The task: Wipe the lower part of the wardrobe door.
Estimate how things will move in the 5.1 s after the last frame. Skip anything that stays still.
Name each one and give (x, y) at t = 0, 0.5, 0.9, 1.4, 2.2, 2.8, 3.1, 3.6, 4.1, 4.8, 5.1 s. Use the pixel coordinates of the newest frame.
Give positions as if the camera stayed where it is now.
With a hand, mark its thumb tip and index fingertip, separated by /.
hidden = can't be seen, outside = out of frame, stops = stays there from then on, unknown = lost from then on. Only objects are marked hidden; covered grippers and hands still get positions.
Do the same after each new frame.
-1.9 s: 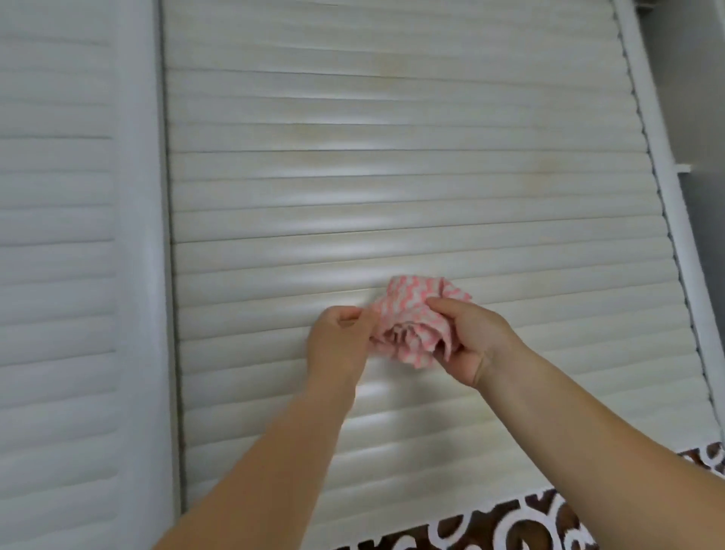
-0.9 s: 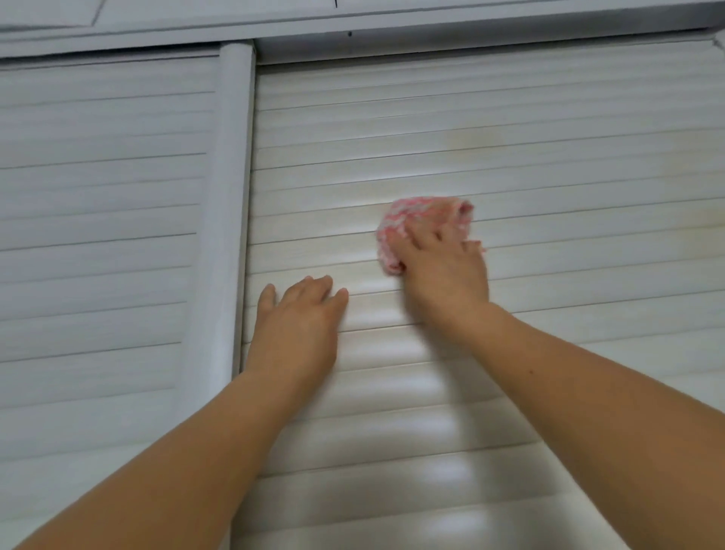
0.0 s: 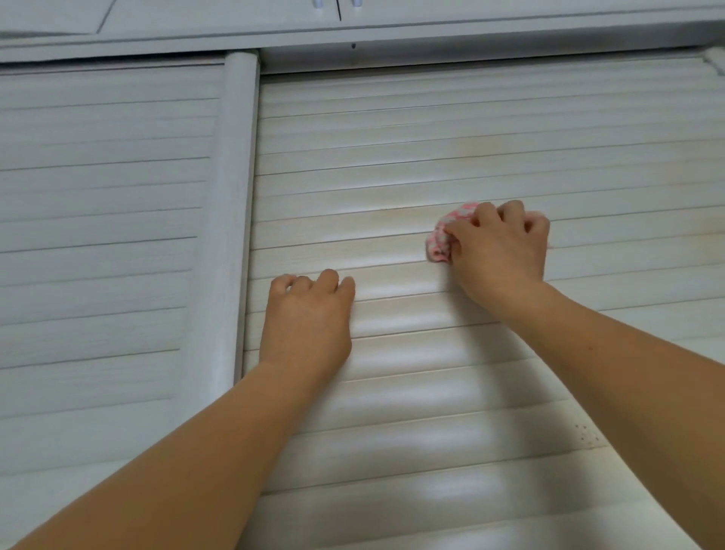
pink and white cloth: (455, 229) (380, 235) (477, 212) (336, 216) (365, 218) (316, 225) (400, 237) (396, 223) (368, 182) (359, 202) (397, 189)
left hand: (314, 328)/(337, 296) (321, 309)/(340, 301) (325, 297)/(353, 274) (326, 295)/(355, 272) (321, 304)/(349, 280) (319, 319)/(348, 297) (322, 296)/(351, 270) (324, 298)/(349, 280) (320, 289)/(344, 282) (314, 292)/(335, 285) (313, 296)/(328, 294)
right hand: (461, 241)/(449, 230) (378, 257)/(363, 237) (463, 235)/(457, 212) (339, 231)/(325, 227) (377, 225)/(357, 211) (322, 236)/(297, 224) (401, 239)/(379, 231) (392, 250)/(369, 223) (363, 213)/(339, 184) (359, 220)/(353, 212) (398, 209)/(377, 197)

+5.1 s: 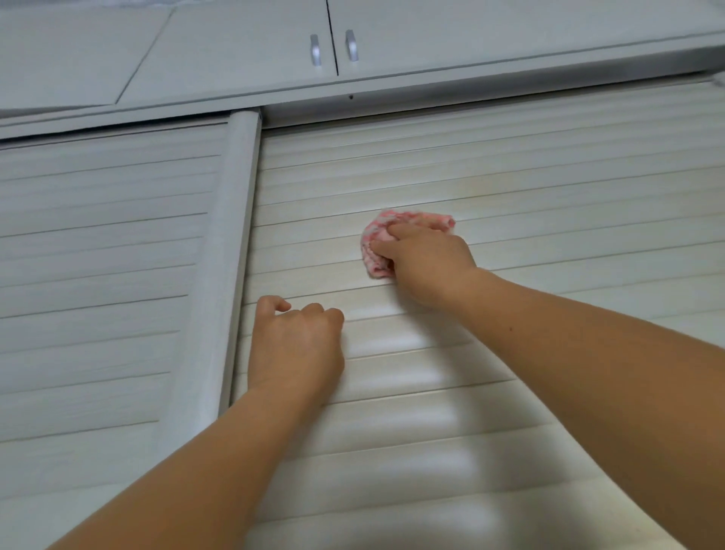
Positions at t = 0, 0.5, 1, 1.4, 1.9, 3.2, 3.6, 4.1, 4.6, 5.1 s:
pink and white cloth: (394, 235) (554, 206) (513, 193) (430, 199) (562, 180) (525, 163) (433, 178) (495, 181) (474, 204) (453, 208)
left hand: (308, 352)/(323, 349) (387, 277)/(399, 263) (409, 265)/(422, 249) (402, 260)/(414, 254) (400, 258)/(413, 255) (393, 257)/(412, 252) (392, 257)/(412, 254) (393, 259)/(411, 254) (390, 262)/(410, 259) (390, 268)/(413, 254)
right hand: (396, 255)/(375, 243) (561, 228)/(538, 221) (492, 220)/(479, 209) (429, 219)/(407, 210) (567, 199)/(554, 188) (512, 185)/(506, 189) (437, 194)/(422, 186) (511, 192)/(499, 174) (483, 204)/(471, 195) (465, 205)/(456, 191)

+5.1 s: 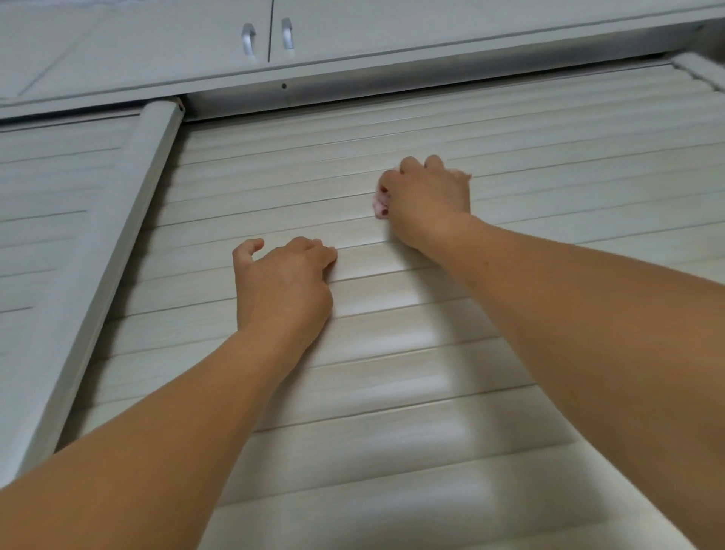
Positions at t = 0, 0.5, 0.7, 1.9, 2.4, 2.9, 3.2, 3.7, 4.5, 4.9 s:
pink and white cloth: (384, 198) (325, 194) (269, 205) (674, 174) (723, 162) (571, 161) (659, 146) outside outside (617, 201)
left hand: (299, 267)/(332, 251) (297, 285)/(336, 246) (297, 286)/(336, 254) (548, 251)/(564, 231) (555, 237)/(560, 220) (557, 238)/(563, 218) (553, 237)/(562, 217) (553, 248)/(565, 204) (556, 263)/(565, 205) (557, 274)/(571, 225)
right hand: (394, 194)/(387, 180) (333, 213)/(322, 193) (277, 219)/(254, 214) (692, 195)/(652, 184) outside/(701, 166) (578, 190)/(538, 174) (653, 169)/(621, 153) (701, 186)/(706, 176) outside (601, 218)/(582, 210)

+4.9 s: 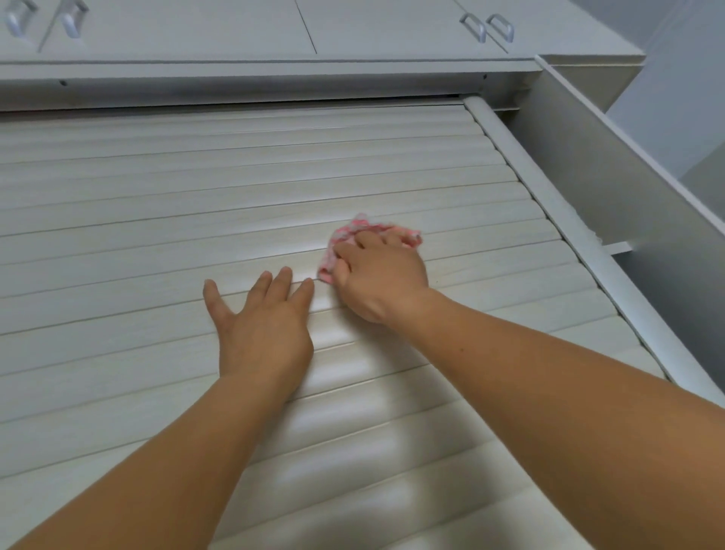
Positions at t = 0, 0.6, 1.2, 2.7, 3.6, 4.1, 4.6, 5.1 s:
pink and white cloth: (359, 239) (364, 243) (305, 278) (484, 255) (368, 302) (467, 290) (305, 315) (301, 344)
left hand: (280, 311)/(309, 263) (217, 352)/(257, 297) (233, 371)/(262, 335) (264, 364)/(287, 322) (248, 368)/(273, 301) (232, 380)/(260, 301) (165, 410)/(202, 325) (244, 438)/(272, 349)
right hand: (337, 257)/(341, 244) (342, 252)/(346, 239) (292, 303)/(281, 278) (483, 274)/(466, 246) (358, 315)/(363, 297) (468, 296)/(463, 281) (292, 332)/(303, 323) (293, 381)/(290, 377)

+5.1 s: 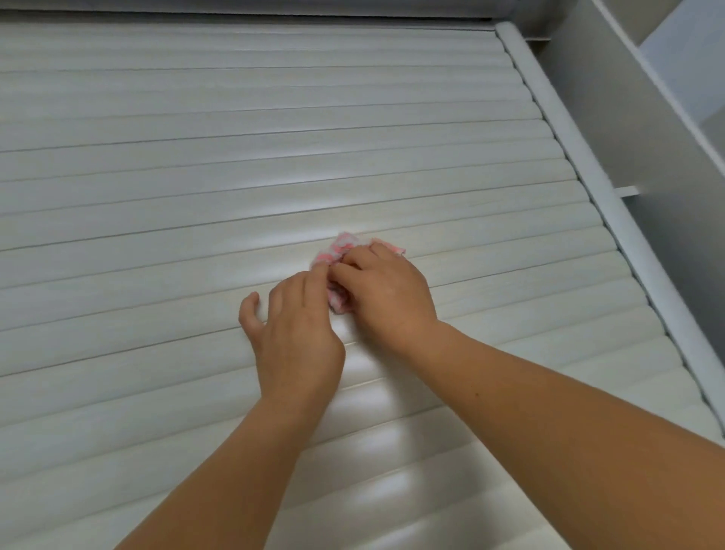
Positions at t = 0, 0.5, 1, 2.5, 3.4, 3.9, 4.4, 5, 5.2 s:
pink and white cloth: (344, 261) (521, 240) (478, 248) (505, 272) (546, 319) (420, 366) (525, 349) (503, 355) (422, 390)
left hand: (305, 331)/(322, 263) (374, 306)/(386, 250) (407, 308)/(415, 266) (384, 310)/(402, 244) (369, 410)/(391, 347) (386, 371)/(388, 323) (361, 402)/(385, 334) (354, 399)/(385, 330) (371, 385)/(390, 328)
right hand: (339, 291)/(333, 290) (532, 251)/(512, 234) (486, 260)/(470, 248) (516, 285)/(502, 258) (558, 328)/(543, 310) (416, 404)/(400, 382) (528, 370)/(515, 343) (517, 375)/(497, 341) (429, 416)/(416, 383)

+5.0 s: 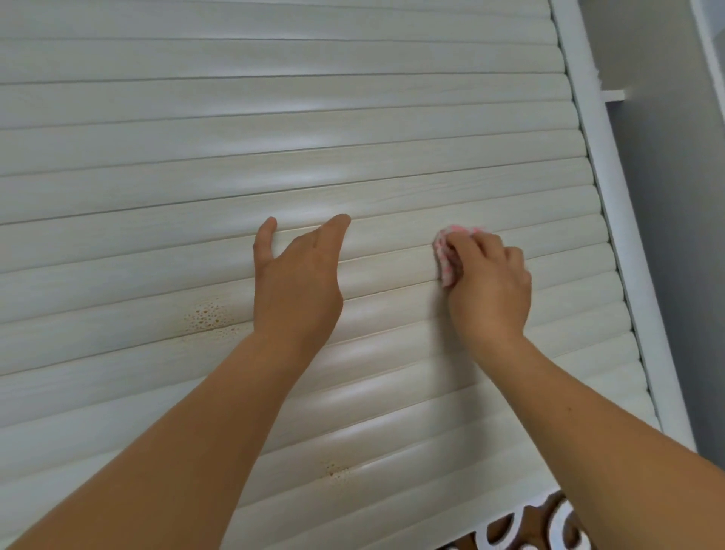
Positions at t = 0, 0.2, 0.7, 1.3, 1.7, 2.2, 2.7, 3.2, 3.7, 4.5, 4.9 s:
pink and white cloth: (452, 251) (369, 278) (473, 279) (541, 264) (587, 234) (514, 219) (361, 264) (209, 296) (73, 317) (316, 301) (148, 354)
left hand: (299, 277)/(336, 216) (315, 265)/(340, 214) (305, 286)/(337, 230) (396, 288)/(410, 259) (398, 292)/(405, 259) (391, 304)/(402, 274) (287, 350)/(319, 318) (101, 413)/(131, 337) (12, 443)/(51, 386) (47, 455)/(57, 388) (34, 452)/(47, 388)
right hand: (462, 269)/(449, 237) (373, 300)/(365, 271) (474, 305)/(466, 273) (551, 277)/(535, 256) (591, 235)/(580, 233) (521, 228)/(510, 206) (375, 290)/(354, 261) (209, 313)/(204, 278) (81, 349)/(61, 320) (324, 332)/(316, 296) (142, 376)/(134, 342)

